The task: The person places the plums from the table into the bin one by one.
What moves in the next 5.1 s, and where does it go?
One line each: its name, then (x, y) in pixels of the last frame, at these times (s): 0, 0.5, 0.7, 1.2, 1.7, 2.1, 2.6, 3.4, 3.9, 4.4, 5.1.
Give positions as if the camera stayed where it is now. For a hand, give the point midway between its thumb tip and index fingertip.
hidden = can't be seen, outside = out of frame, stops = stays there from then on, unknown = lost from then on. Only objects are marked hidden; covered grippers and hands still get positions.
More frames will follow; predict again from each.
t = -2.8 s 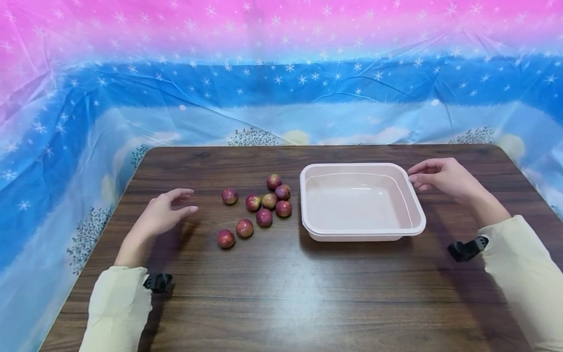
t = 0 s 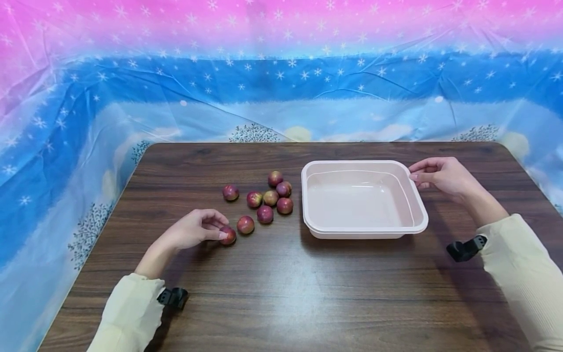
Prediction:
red plum: (227, 236) (223, 225) (220, 217) (221, 204) (231, 188) (243, 178) (259, 171) (292, 170) (308, 174) (314, 179) (369, 193)
left hand: (225, 227) (220, 217) (218, 212) (219, 199) (229, 183) (240, 173) (256, 167) (287, 166) (302, 170) (307, 174) (300, 168)

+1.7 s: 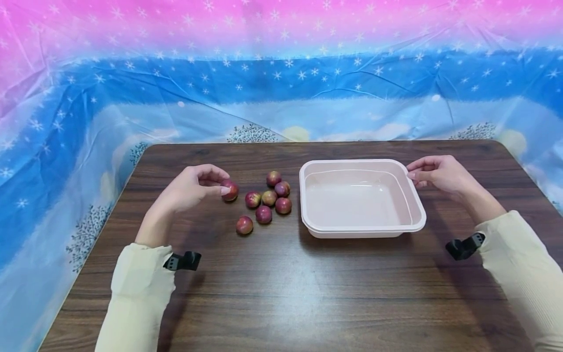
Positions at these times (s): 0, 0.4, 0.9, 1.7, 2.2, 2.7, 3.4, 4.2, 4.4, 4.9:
red plum: (229, 189) (241, 179) (257, 172) (290, 170) (306, 174) (312, 179) (366, 193) stops
left hand: (227, 184) (238, 174) (254, 167) (284, 166) (300, 170) (305, 174) (298, 168) (281, 167) (275, 167) (262, 171)

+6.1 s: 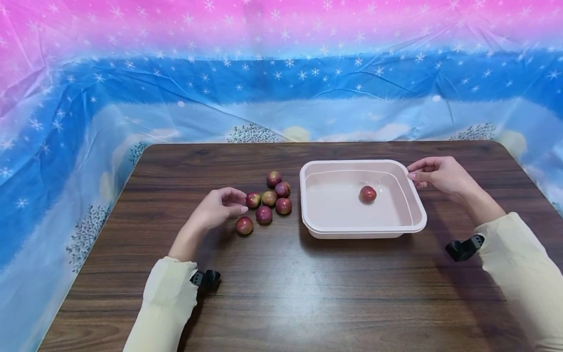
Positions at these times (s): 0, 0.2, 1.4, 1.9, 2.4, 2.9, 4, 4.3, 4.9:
red plum: (245, 226) (245, 226) (245, 226) (245, 226) (243, 220) (243, 211) (261, 182) (272, 175) (291, 170)
left hand: (243, 202) (243, 207) (242, 217) (242, 218) (240, 212) (241, 204) (258, 176) (268, 169) (287, 165)

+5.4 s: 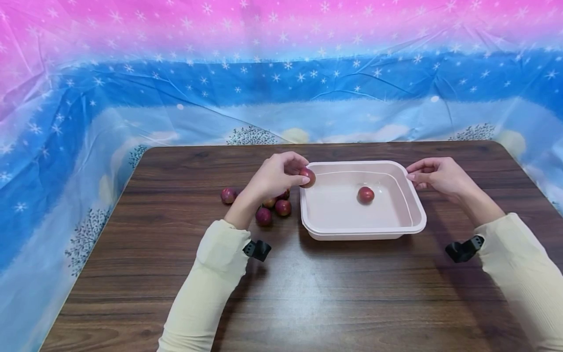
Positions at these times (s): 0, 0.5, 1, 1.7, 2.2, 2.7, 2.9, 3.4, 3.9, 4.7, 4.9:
red plum: (306, 178) (313, 183) (382, 197) stops
left hand: (302, 172) (308, 176) (305, 176) (296, 174) (284, 174) (265, 175) (259, 174) (240, 175) (228, 179) (225, 188) (226, 190)

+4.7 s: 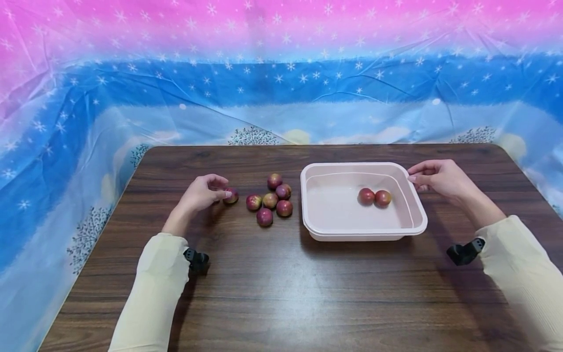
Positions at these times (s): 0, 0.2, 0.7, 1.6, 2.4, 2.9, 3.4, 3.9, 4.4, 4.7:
purple-red plum: (230, 196) (231, 196) (231, 196) (230, 193) (234, 181) (240, 173) (252, 166) (263, 165) (283, 160) (292, 161)
left hand: (227, 188) (228, 190) (228, 191) (228, 188) (232, 177) (238, 170) (249, 164) (260, 162) (278, 159) (287, 159)

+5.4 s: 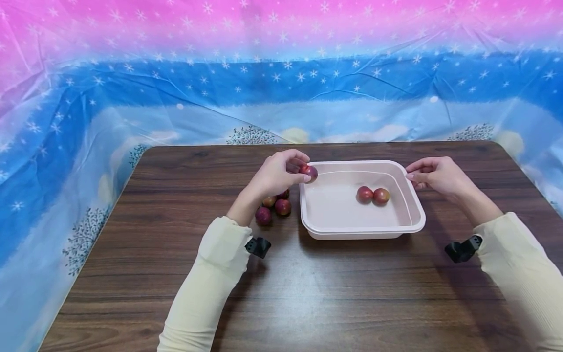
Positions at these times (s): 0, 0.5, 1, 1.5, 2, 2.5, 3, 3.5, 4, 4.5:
purple-red plum: (309, 174) (344, 196) stops
left hand: (303, 170) (305, 171) (300, 168) (292, 167) (283, 170) (269, 172) (257, 178) (250, 186) (249, 193) (249, 195)

